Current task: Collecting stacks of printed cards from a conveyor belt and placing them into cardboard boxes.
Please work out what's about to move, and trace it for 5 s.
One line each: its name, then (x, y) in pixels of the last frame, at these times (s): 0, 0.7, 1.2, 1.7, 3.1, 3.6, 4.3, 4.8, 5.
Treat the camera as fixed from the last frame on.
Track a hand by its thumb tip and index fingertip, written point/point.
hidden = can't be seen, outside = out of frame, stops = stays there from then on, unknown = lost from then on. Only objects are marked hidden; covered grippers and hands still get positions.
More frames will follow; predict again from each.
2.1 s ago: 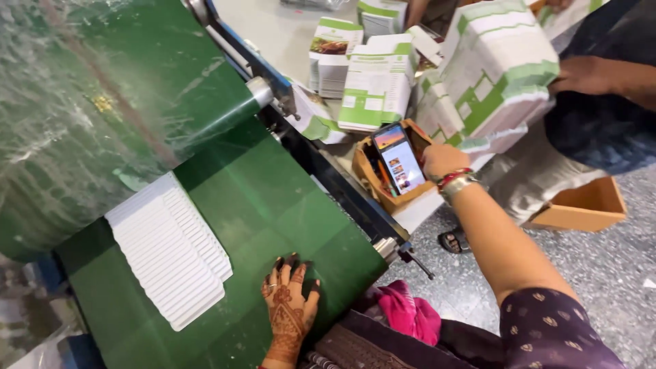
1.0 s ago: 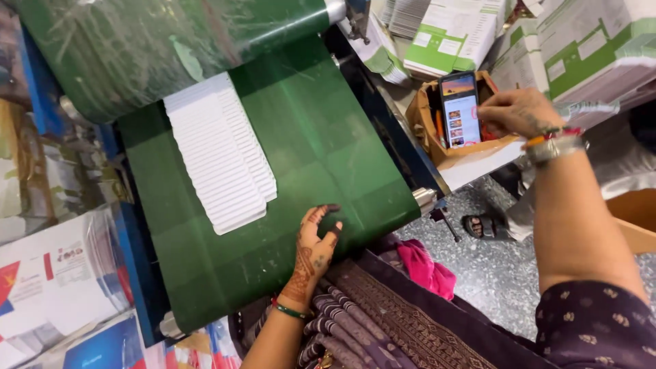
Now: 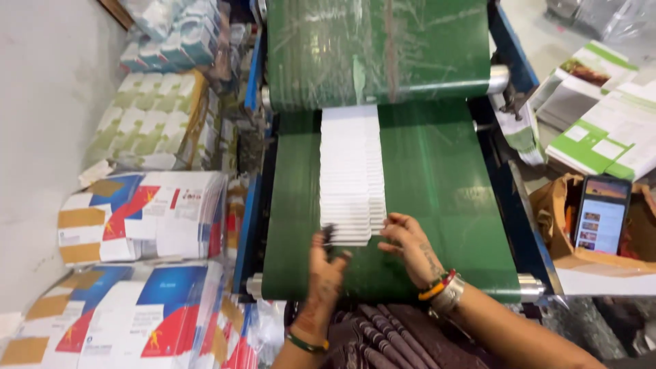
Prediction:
stack of green and white printed cards: (352, 174) (358, 165) (356, 169) (355, 166) (357, 144) (348, 153) stops
left hand: (347, 253)/(336, 230) (344, 182)/(328, 172) (343, 188)/(327, 175) (343, 189)/(327, 175) (333, 177)/(323, 172) (322, 173)/(312, 163) (327, 179)/(313, 166) stops
right hand: (387, 229)/(385, 221) (382, 179)/(392, 171) (379, 190)/(395, 173) (381, 193)/(393, 173) (389, 178)/(392, 165) (372, 171)/(383, 156) (376, 174)/(384, 160) (376, 178)/(384, 163) (376, 180)/(385, 165)

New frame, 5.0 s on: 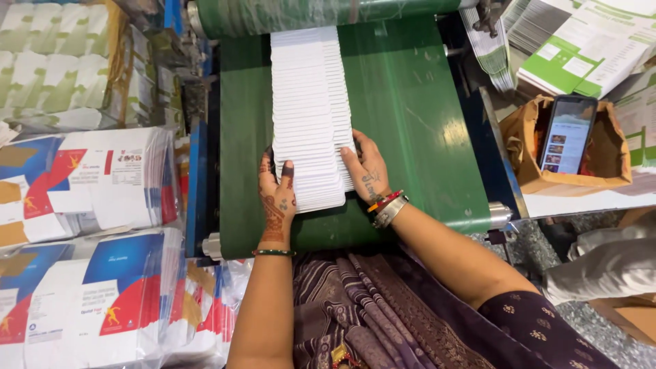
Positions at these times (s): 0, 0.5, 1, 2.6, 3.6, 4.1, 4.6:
stack of green and white printed cards: (311, 120) (310, 120) (317, 125) (367, 173) (353, 156) (332, 142) (328, 132)
left hand: (290, 157)/(275, 143) (288, 163)/(273, 149) (282, 135)/(285, 131) (339, 177)/(318, 158) (332, 212)/(301, 158) (328, 182)/(333, 92) (334, 150)/(331, 69)
right hand: (344, 147)/(352, 129) (343, 152)/(350, 134) (346, 124)/(333, 128) (391, 137)/(373, 139) (364, 212)/(354, 175) (432, 160)/(443, 123) (367, 103)/(378, 63)

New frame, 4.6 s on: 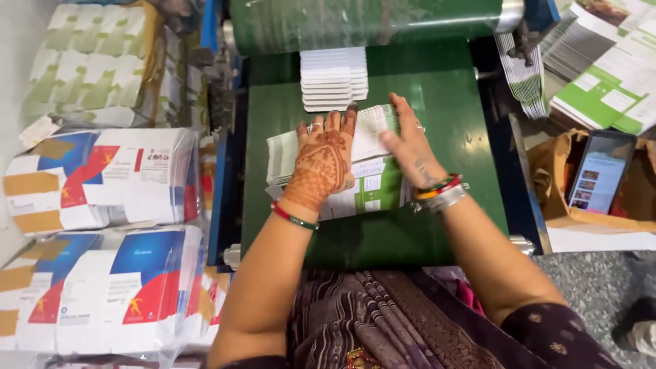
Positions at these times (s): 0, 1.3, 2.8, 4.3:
stack of green and white printed cards: (343, 164) (337, 174) (329, 188) (334, 187)
left hand: (349, 182)/(349, 105) (359, 184)/(339, 102) (292, 199)/(284, 167) (257, 204)/(244, 170)
right hand: (384, 137)/(396, 98) (361, 182)/(351, 129) (360, 210)/(335, 151) (434, 211)/(451, 119)

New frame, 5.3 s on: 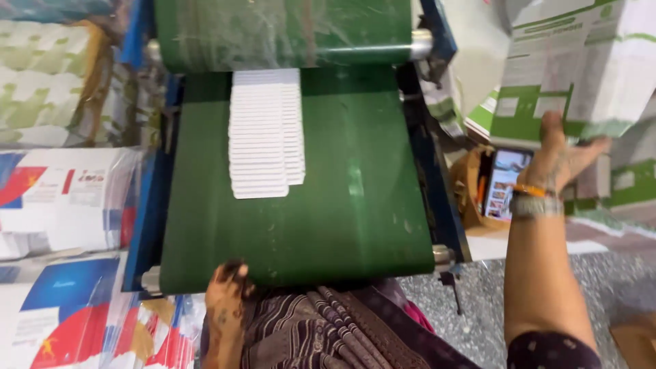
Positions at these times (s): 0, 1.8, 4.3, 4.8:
left hand: (246, 268)/(243, 261) (288, 296)/(287, 280) unknown
right hand: (547, 118)/(597, 124) (464, 207)/(462, 199) outside/(289, 360) (328, 237)/(327, 211)

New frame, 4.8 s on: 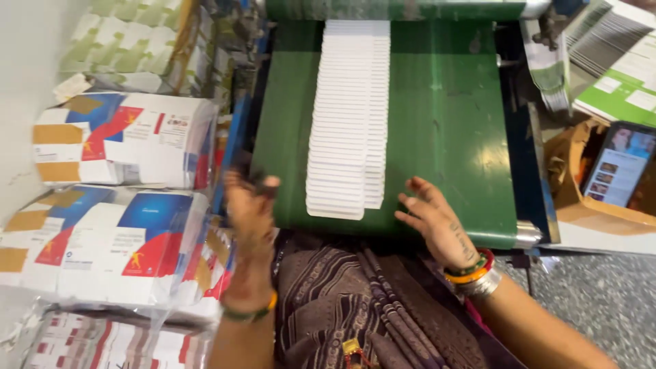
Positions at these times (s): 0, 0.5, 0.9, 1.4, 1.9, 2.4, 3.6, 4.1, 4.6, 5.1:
stack of green and white printed cards: (350, 119) (358, 141) (361, 126) (355, 126) (354, 126) (356, 129) (349, 128) (345, 131) (344, 131) (358, 115)
left hand: (273, 189)/(249, 167) (316, 180)/(316, 173) (335, 143)/(320, 132) (330, 159)/(320, 134) (327, 162)/(320, 140) (324, 164)/(318, 143) (320, 179)/(314, 158) (320, 182)/(314, 161) (311, 182)/(315, 165) (319, 78)/(336, 81)
right hand: (406, 206)/(405, 182) (392, 184)/(383, 177) (383, 145)/(389, 126) (383, 157)/(390, 138) (386, 159)/(390, 140) (384, 162)/(389, 143) (381, 179)/(385, 156) (382, 185)/(385, 162) (388, 179)/(388, 163) (397, 78)/(374, 83)

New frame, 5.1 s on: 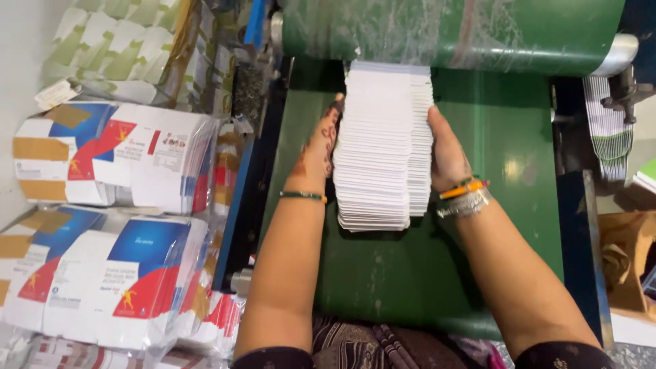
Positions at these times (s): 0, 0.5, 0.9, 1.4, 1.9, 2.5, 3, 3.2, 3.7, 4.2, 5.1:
stack of green and white printed cards: (383, 149) (378, 170) (407, 242) (418, 283) (437, 217) (376, 200) (377, 203) (380, 203) (379, 190) (375, 199) (366, 207)
red rubber band: hidden hidden hidden hidden hidden hidden hidden hidden hidden (397, 146) (315, 133)
left hand: (339, 98)/(356, 98) (357, 128)/(352, 124) (372, 253)/(352, 210) (390, 314)/(365, 250) (381, 276)/(348, 195) (374, 221)/(379, 149) (380, 218)/(381, 150) (380, 219)/(380, 148) (380, 207)/(387, 139) (393, 185)/(381, 118) (308, 181)/(305, 124)
right hand: (431, 110)/(402, 110) (425, 125)/(402, 125) (443, 233)/(425, 213) (435, 314)/(421, 286) (410, 266)/(408, 244) (584, 209)/(593, 166) (452, 178)/(471, 119) (545, 134)/(537, 98) (471, 192)/(479, 156) (395, 216)/(390, 151) (394, 231)/(383, 161)

